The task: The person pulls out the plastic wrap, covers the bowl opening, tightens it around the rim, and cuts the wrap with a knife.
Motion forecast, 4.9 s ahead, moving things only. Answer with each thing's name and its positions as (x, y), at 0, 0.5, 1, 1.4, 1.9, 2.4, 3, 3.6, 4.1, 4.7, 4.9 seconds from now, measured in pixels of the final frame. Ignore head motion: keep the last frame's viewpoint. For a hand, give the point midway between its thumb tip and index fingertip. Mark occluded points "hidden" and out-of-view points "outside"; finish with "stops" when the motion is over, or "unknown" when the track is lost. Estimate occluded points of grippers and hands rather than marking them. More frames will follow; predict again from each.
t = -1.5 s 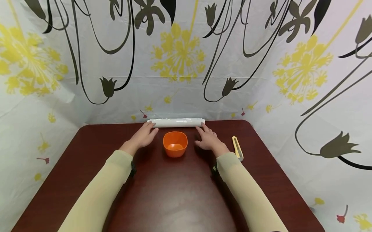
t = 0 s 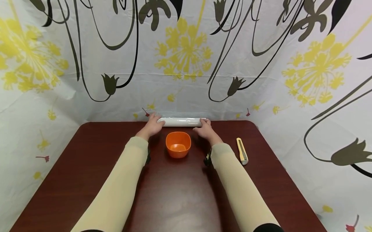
white roll of plastic wrap: (180, 122) (180, 124) (180, 126) (180, 127) stops
left hand: (166, 119) (161, 117) (162, 127) (159, 130) (164, 133) (162, 134) (162, 132) (159, 128) stops
right hand: (200, 123) (204, 123) (205, 127) (204, 132) (204, 132) (204, 131) (205, 130) (205, 127) stops

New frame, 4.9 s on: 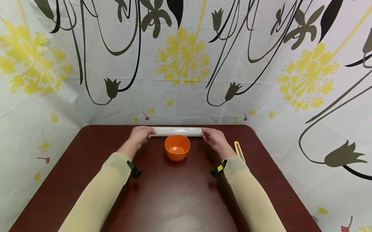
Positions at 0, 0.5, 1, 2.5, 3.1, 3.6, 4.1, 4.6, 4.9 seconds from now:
left hand: (157, 129) (156, 128) (156, 126) (155, 120) (155, 119) (154, 116) (154, 116) (154, 121) (153, 123)
right hand: (205, 129) (205, 128) (206, 126) (210, 124) (212, 122) (212, 121) (214, 122) (216, 126) (215, 129)

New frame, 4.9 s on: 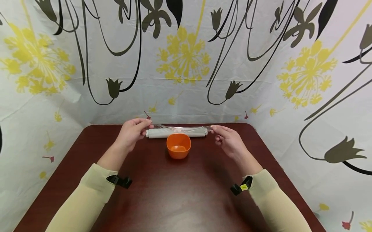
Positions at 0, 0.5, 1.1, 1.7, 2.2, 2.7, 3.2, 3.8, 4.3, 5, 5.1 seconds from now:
left hand: (155, 122) (155, 128) (153, 143) (154, 155) (154, 165) (154, 166) (156, 167) (156, 164) (158, 164) (165, 157) (166, 157)
right hand: (216, 127) (217, 135) (218, 146) (216, 156) (213, 165) (209, 168) (207, 166) (205, 165) (203, 161) (202, 156) (202, 156)

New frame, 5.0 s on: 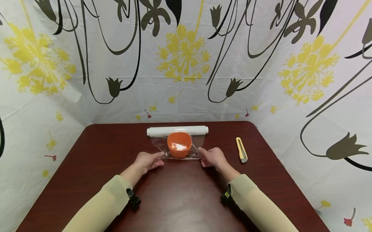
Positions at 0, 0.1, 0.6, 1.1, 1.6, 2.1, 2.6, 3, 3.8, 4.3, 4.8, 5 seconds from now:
left hand: (166, 155) (166, 155) (167, 152) (169, 151) (168, 148) (168, 141) (169, 143) (165, 140) (168, 140) stops
right hand: (203, 154) (202, 154) (199, 153) (197, 151) (196, 150) (195, 142) (194, 144) (196, 140) (194, 140) stops

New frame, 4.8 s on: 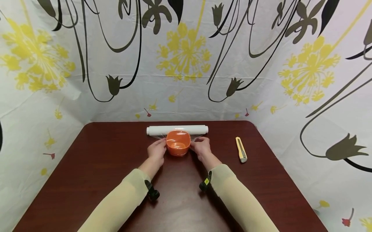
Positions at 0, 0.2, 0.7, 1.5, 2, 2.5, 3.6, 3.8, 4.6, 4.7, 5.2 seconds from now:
left hand: (169, 139) (170, 140) (169, 141) (173, 147) (179, 148) stops
right hand: (195, 141) (193, 141) (191, 144) (192, 145) (192, 146) (191, 147) (193, 149) (193, 150) (199, 141) (201, 137) (201, 130)

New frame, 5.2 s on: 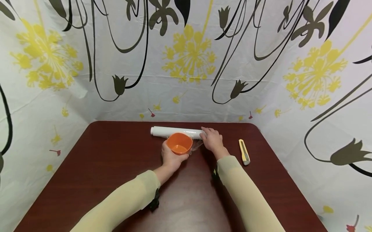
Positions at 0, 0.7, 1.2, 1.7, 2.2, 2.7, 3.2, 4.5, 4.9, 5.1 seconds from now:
white roll of plastic wrap: (181, 132) (189, 132) (194, 135) (199, 138) (203, 143) (204, 147) stops
right hand: (205, 131) (211, 136) (217, 141) (217, 152) (216, 158) (213, 162) (212, 162) (215, 156) (203, 146) (205, 145)

